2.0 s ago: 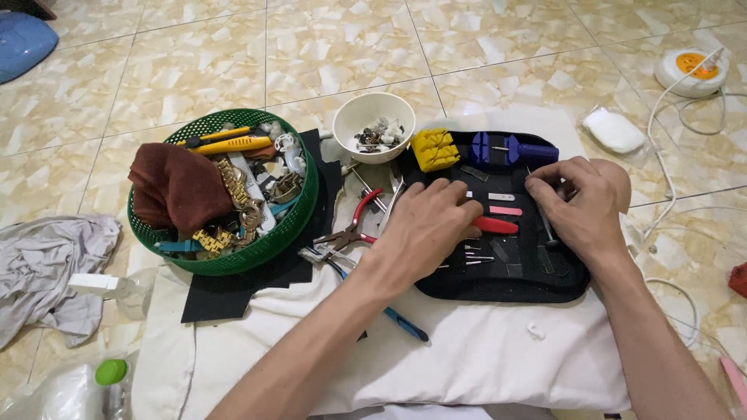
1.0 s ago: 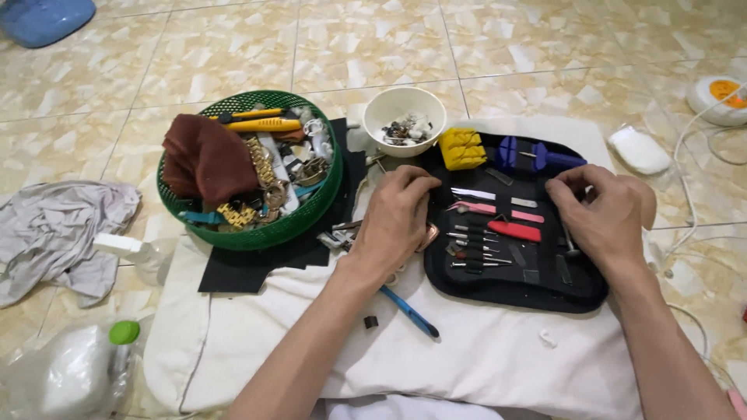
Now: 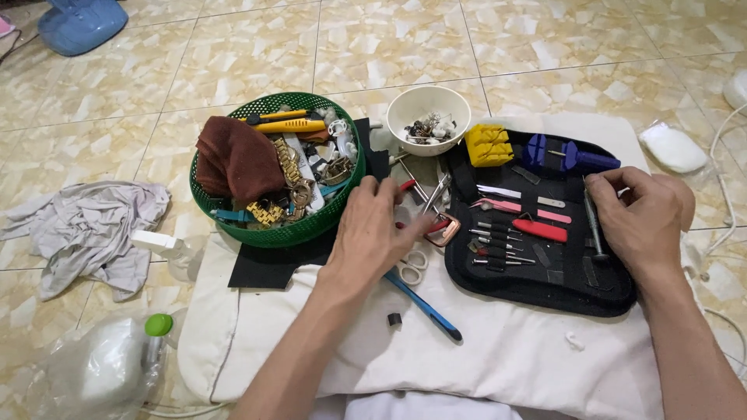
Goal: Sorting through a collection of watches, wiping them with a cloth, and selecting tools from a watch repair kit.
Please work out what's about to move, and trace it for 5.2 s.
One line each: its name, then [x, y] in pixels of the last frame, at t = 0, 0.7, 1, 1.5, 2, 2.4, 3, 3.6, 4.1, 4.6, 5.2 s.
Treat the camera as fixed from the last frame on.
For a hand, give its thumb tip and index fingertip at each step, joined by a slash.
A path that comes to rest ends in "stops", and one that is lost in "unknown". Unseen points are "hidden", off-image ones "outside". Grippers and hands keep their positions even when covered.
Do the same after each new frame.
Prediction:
red-handled pliers: [414, 212] [486, 219] [454, 194] [525, 246] [521, 253] [530, 247] [535, 269] [535, 259] [547, 260] [540, 261] [565, 268]
left hand: [431, 218]/[403, 190] [487, 243]/[473, 230] [443, 214]/[436, 204] [508, 262]/[496, 253] [504, 250]/[499, 241] [535, 271]/[519, 232] [536, 289]/[498, 268] [535, 272]/[515, 243] [539, 272]/[515, 247] [527, 268]/[519, 244] [561, 284]/[547, 250]
right hand: [597, 175]/[597, 188] [582, 186]/[582, 184] [586, 179]/[586, 181] [584, 182]/[582, 184] [584, 183]/[582, 184] [582, 183]/[581, 185] [583, 181]/[582, 184] [582, 181]/[581, 184] [584, 179]/[579, 186] stops

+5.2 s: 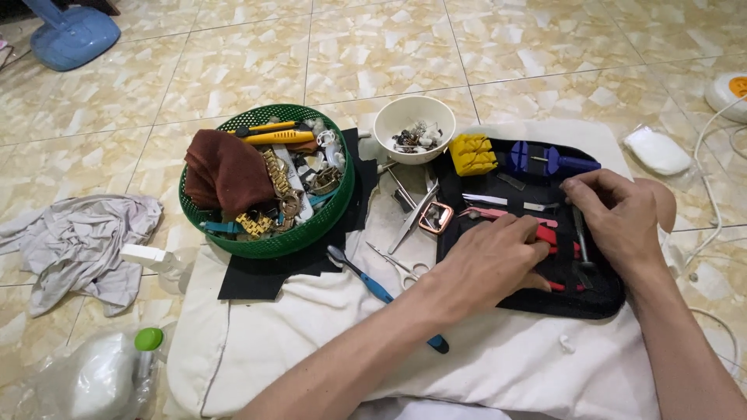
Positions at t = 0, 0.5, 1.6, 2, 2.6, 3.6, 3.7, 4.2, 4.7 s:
red-handled pliers: [551, 273] [537, 270] stops
yellow watch band holder block: [472, 154] [472, 154] [472, 154] [479, 150] [486, 167] [488, 183] [490, 181] [502, 183] [494, 184]
left hand: [548, 289]/[534, 255] [521, 279]/[525, 258] [536, 292]/[527, 227] [455, 194]/[497, 140] [464, 190]/[468, 149] [460, 169]/[475, 142] [467, 174]/[481, 138] [493, 147]/[485, 151] [493, 143]/[490, 150]
right hand: [570, 183]/[566, 189] [584, 176]/[577, 184] [575, 180]/[580, 181] [579, 184]/[581, 181] [478, 178]/[491, 148] [484, 202]/[487, 176] [492, 200]/[494, 181] [490, 195]/[495, 175] [498, 192]/[491, 172]

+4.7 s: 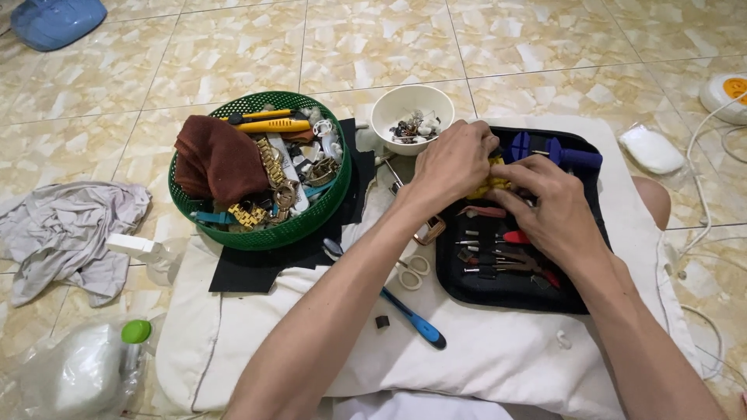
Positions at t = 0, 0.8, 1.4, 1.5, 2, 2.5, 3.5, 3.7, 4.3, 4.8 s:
yellow watch band holder block: [491, 181] [484, 182] [488, 179] [489, 179] [484, 172] [477, 174] [481, 172] [482, 171] [474, 156] [473, 159]
left hand: [492, 139]/[488, 145] [485, 143]/[488, 150] [482, 149]/[479, 151] [482, 149]/[480, 150] [478, 152]/[472, 150] [483, 191]/[475, 159] [475, 191]/[473, 152] [473, 189]/[473, 152] [480, 180]/[469, 153] [469, 181]/[458, 143]
right hand: [495, 189]/[488, 168] [494, 190]/[482, 169] [479, 199]/[482, 136] [476, 199]/[484, 140] [471, 188]/[481, 144] [479, 192]/[493, 165] [503, 155]/[495, 165] [507, 152]/[497, 156] [508, 144]/[501, 140] [487, 183]/[475, 131]

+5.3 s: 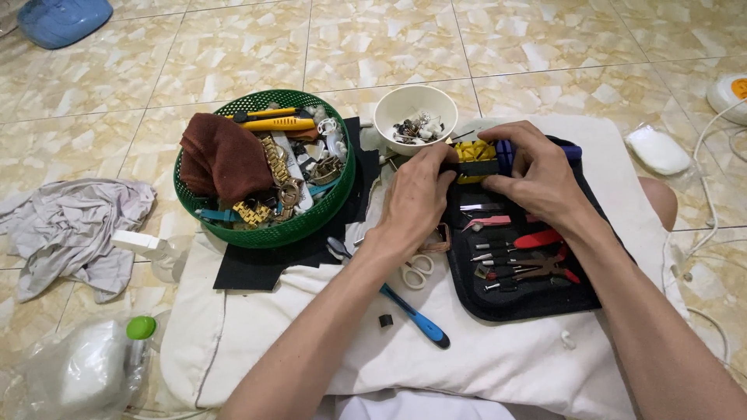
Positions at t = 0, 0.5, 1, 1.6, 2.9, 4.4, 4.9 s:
small watchmaker hammer: [391, 166] [391, 166] [391, 166] [391, 166] [391, 166] hidden [450, 145]
left hand: [452, 174]/[457, 161] [456, 169]/[454, 167] [451, 163]/[448, 168] [471, 192]/[465, 149] [468, 191]/[461, 147] [396, 186]/[386, 178] [443, 161]/[444, 148]
right hand: [492, 180]/[483, 134] [480, 187]/[475, 140] [479, 189]/[477, 139] [502, 181]/[485, 151] [503, 174]/[491, 159] [484, 181]/[477, 168] [545, 154]/[537, 149]

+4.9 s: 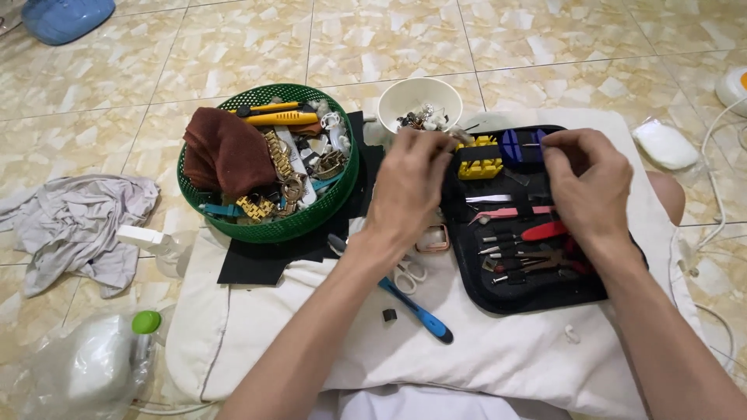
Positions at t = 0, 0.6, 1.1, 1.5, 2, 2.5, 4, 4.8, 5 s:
small watchmaker hammer: [458, 136] [517, 183] [526, 173] [528, 174] [509, 189] [506, 168] [513, 175] [476, 204] [473, 204]
left hand: [448, 154]/[449, 142] [498, 185]/[497, 188] [507, 187]/[510, 188] [507, 195]/[515, 199] [492, 203]/[511, 194] [507, 208]/[523, 175] [504, 188]/[515, 181] [530, 189]/[534, 192] [533, 202]/[534, 193]
right hand: [552, 148]/[544, 143] [574, 165]/[574, 170] [559, 169]/[563, 166] [566, 167]/[564, 170] [566, 163]/[564, 175] [567, 163]/[564, 171] [558, 172]/[554, 183] [567, 171]/[561, 179] [566, 169]/[563, 172]

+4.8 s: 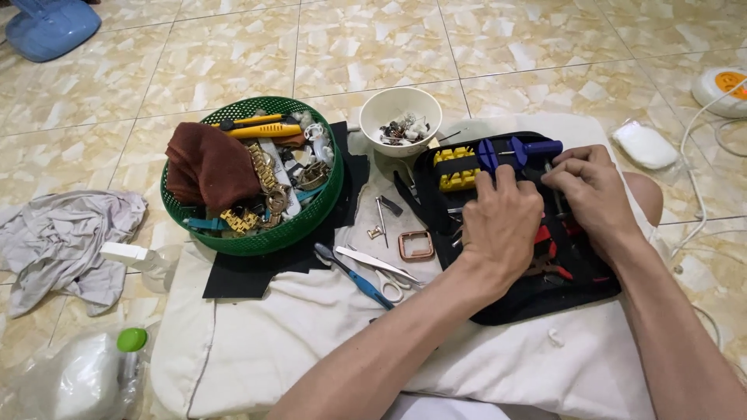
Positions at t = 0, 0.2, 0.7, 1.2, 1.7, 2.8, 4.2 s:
small watchmaker hammer: [460, 210] [458, 209] [478, 196] [500, 183] [505, 184] [487, 183] [487, 183]
gray metal screwdriver: [556, 194] [559, 196] [559, 198] [554, 175] [553, 176] [563, 178] [482, 189]
left hand: [511, 194]/[515, 197] [515, 207]/[515, 198] [514, 186]/[502, 199] [507, 189]/[515, 185] [461, 206]/[472, 200] [463, 193]/[461, 183] [344, 195]/[378, 175]
right hand: [547, 175]/[542, 183] [545, 173]/[543, 175] [540, 168]/[540, 162] [563, 184]/[553, 164] [560, 189]/[563, 174] [591, 202]/[593, 209] [380, 227]/[390, 222]

